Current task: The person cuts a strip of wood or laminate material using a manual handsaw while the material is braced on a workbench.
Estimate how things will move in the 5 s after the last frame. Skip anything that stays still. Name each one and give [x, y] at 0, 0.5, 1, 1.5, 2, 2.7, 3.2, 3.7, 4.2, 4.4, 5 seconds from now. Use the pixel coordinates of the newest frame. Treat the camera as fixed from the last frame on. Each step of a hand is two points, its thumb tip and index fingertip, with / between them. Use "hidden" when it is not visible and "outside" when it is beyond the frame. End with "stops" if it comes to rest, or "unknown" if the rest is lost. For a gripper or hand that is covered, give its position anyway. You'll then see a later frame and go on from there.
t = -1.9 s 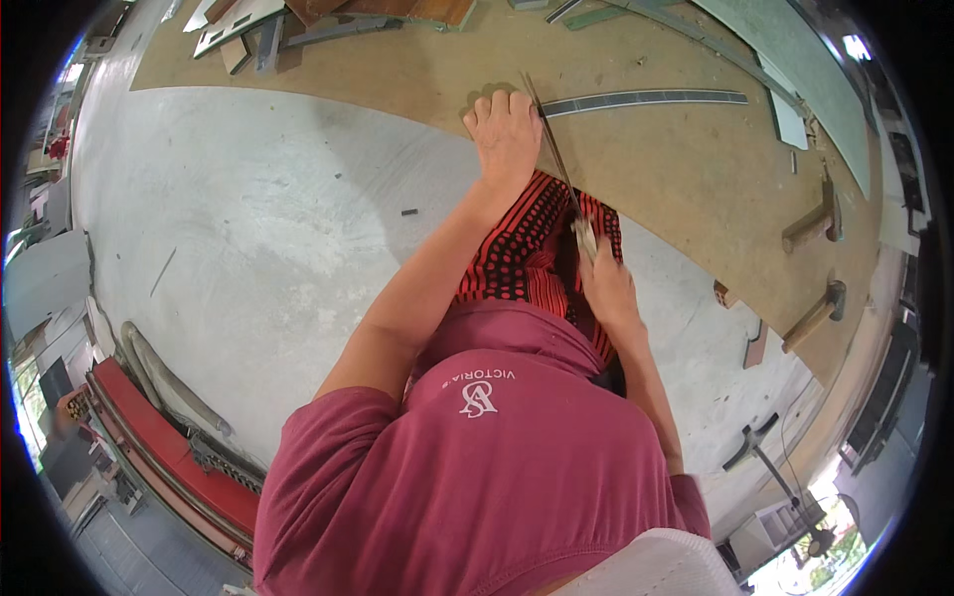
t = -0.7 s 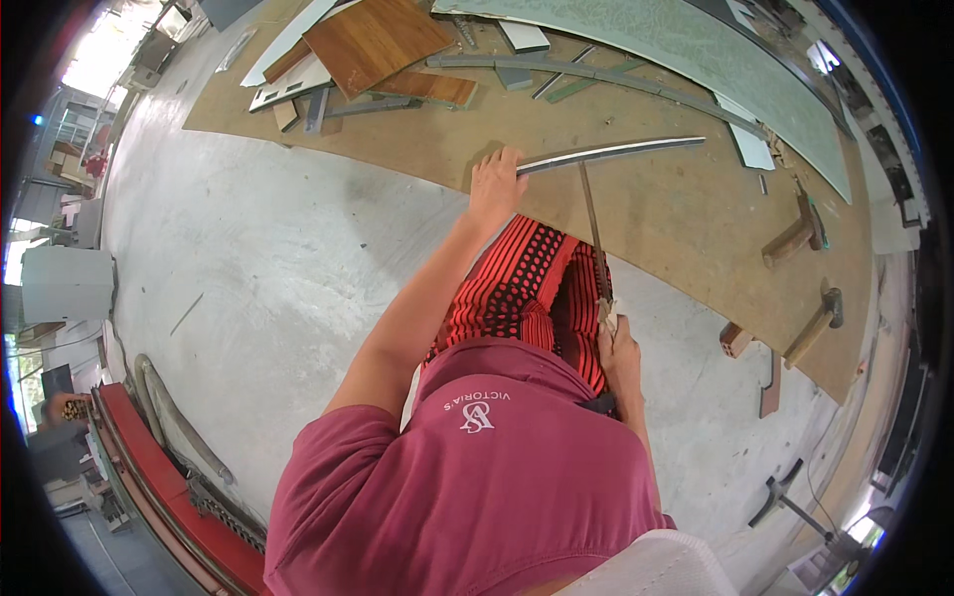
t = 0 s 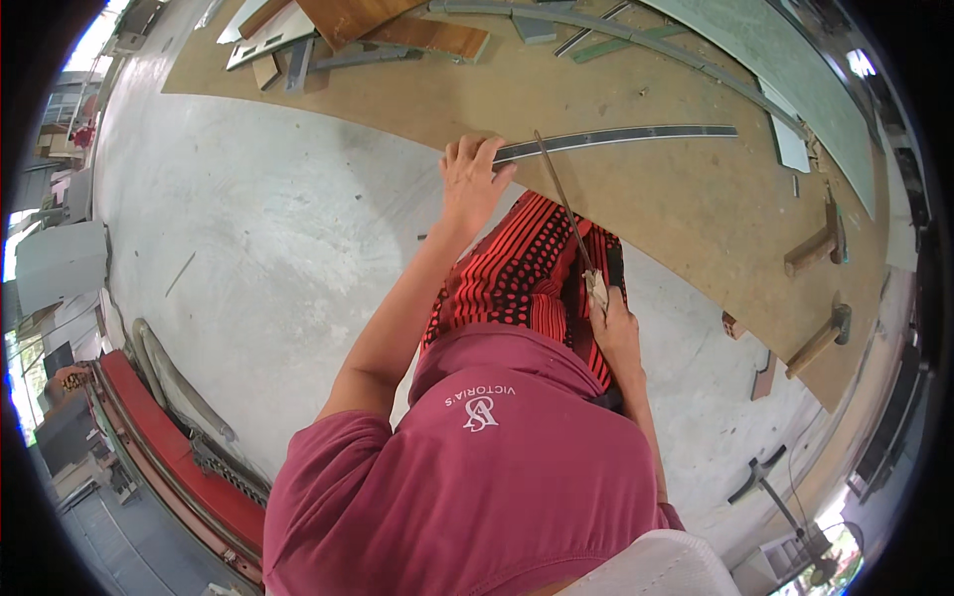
thin handsaw with cloth-wrapped handle: [572, 223] [585, 212] [580, 218] [575, 215] [570, 206] [582, 245] [575, 229] [571, 209] [563, 182] [583, 246] [636, 171]
long dark gray laminate strip: [614, 136] [629, 131] stops
left hand: [510, 166]/[504, 144] [546, 172]/[540, 154] [543, 173]/[540, 158] [543, 172]/[541, 155] [544, 170]/[541, 155] [540, 169]/[538, 157] [540, 167]/[537, 156] [543, 170]/[540, 158] [547, 169]/[545, 159] [542, 168]/[540, 156] [557, 138]/[550, 127]
right hand: [593, 302]/[604, 297] [598, 296]/[610, 285] [597, 293]/[610, 284] [595, 292]/[608, 282] [592, 278]/[604, 274] [599, 310]/[611, 306] [593, 294]/[605, 288] [592, 283]/[604, 278] [585, 256]/[598, 251] [598, 316]/[610, 313] [629, 274]/[652, 240]

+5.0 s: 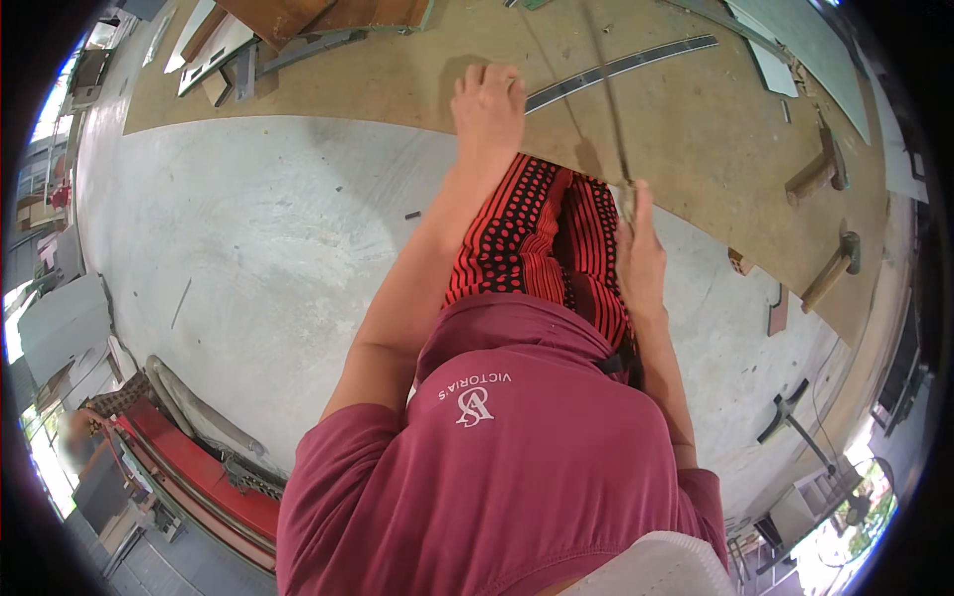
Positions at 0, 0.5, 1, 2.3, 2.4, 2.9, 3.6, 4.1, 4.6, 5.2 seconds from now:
thin handsaw with cloth-wrapped handle: [613, 110] [566, 145] [559, 119] [552, 103] [562, 131] [554, 107] [550, 103] [563, 137] [587, 186] [584, 178]
left hand: [522, 89]/[512, 79] [535, 97]/[528, 93] stops
right hand: [623, 220]/[641, 181] [592, 232]/[591, 193] [590, 203]/[582, 162] [585, 187]/[576, 144] [595, 214]/[589, 174] [592, 188]/[579, 149] [585, 180]/[573, 140] [598, 221]/[590, 181] [608, 259]/[606, 227] [606, 250]/[605, 215]

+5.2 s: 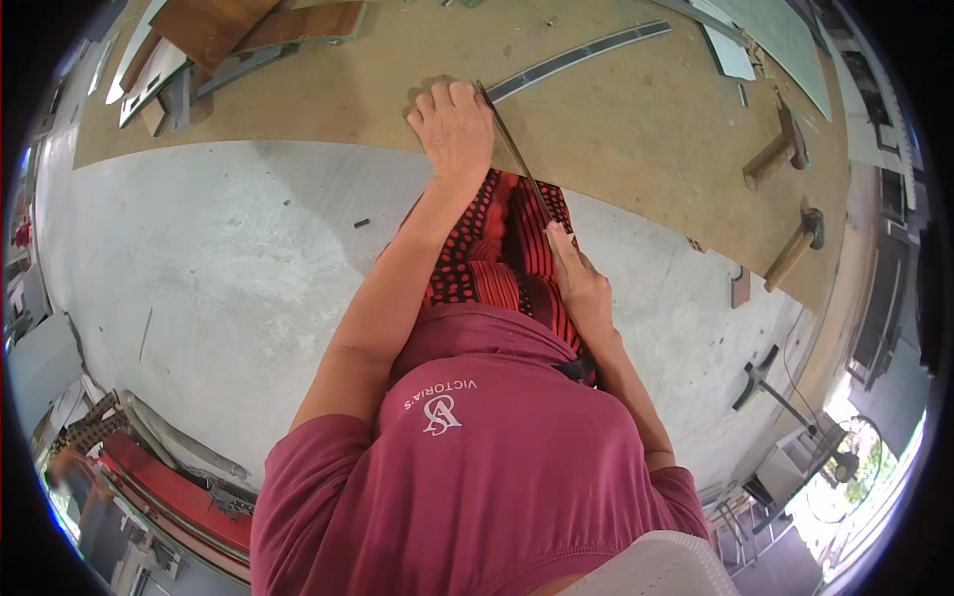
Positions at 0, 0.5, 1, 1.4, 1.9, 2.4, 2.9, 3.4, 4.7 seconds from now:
thin handsaw with cloth-wrapped handle: [531, 180] [499, 129] [495, 109] [525, 173] [517, 155] [502, 118] [504, 121] [526, 171] [535, 188]
right hand: [559, 251]/[555, 217] [543, 212]/[528, 172] [530, 190]/[519, 149] [555, 249]/[548, 216] [552, 239]/[545, 204] [538, 201]/[528, 161] [539, 204]/[530, 166] [555, 251]/[552, 215] [564, 264]/[557, 231]

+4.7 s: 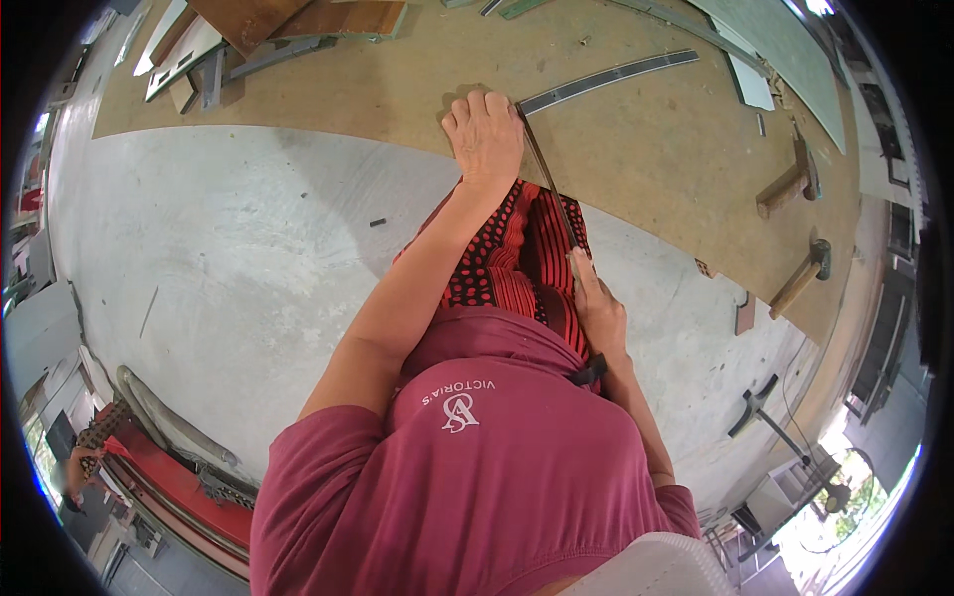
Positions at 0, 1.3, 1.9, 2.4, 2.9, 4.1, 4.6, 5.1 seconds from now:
thin handsaw with cloth-wrapped handle: [558, 201] [565, 176] [535, 143] [542, 170] [547, 177] [539, 152] [532, 121] [539, 148]
long dark gray laminate strip: [590, 82] [600, 100] stops
right hand: [579, 277]/[575, 244] [583, 262]/[587, 229] [557, 225]/[555, 186] [563, 248]/[562, 213] [566, 259]/[566, 221] [559, 234]/[562, 197] [552, 202]/[553, 164] [559, 231]/[560, 193]

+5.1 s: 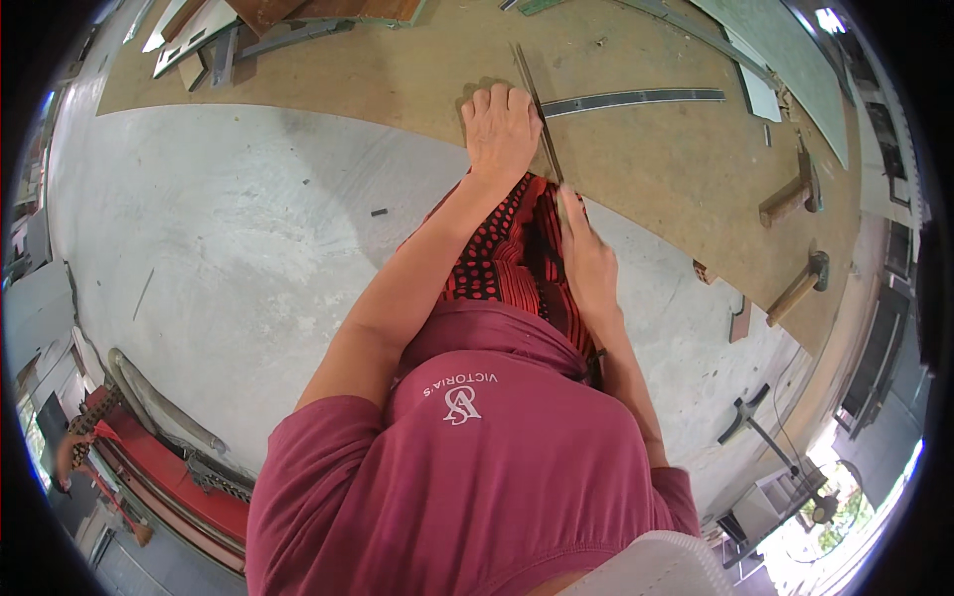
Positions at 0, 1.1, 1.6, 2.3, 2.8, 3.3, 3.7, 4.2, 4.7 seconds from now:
thin handsaw with cloth-wrapped handle: [550, 145] [565, 201] [550, 142] [550, 147] [547, 116] [559, 161] [560, 168] [547, 124] [546, 121]
right hand: [565, 228]/[569, 190] [576, 278]/[580, 245] [566, 223]/[568, 186] [567, 229]/[567, 190] [562, 197]/[561, 160] [573, 242]/[573, 202] [573, 253]/[575, 217] [562, 205]/[561, 167] [559, 205]/[562, 165]

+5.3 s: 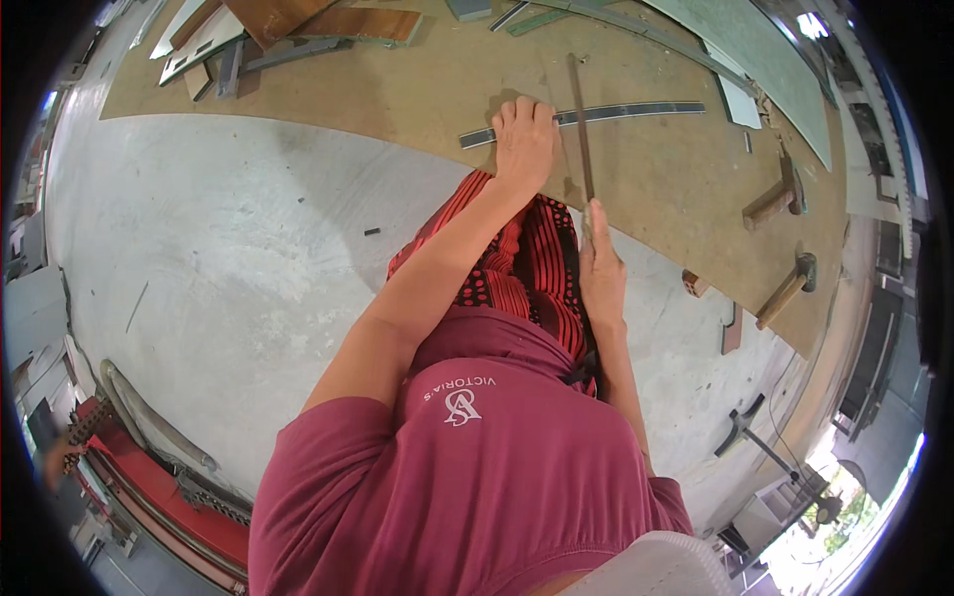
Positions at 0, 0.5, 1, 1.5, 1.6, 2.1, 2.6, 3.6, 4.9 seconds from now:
thin handsaw with cloth-wrapped handle: [584, 153] [571, 164] [569, 154] [566, 136] [568, 153] [566, 133] [566, 168] [570, 185] [575, 198]
right hand: [588, 239]/[600, 201] [574, 246]/[583, 208] [574, 231]/[579, 195] [570, 208]/[578, 169] [573, 232]/[579, 194] [577, 208]/[580, 169] [575, 248]/[580, 213] [573, 264]/[579, 231] [578, 280]/[586, 244]

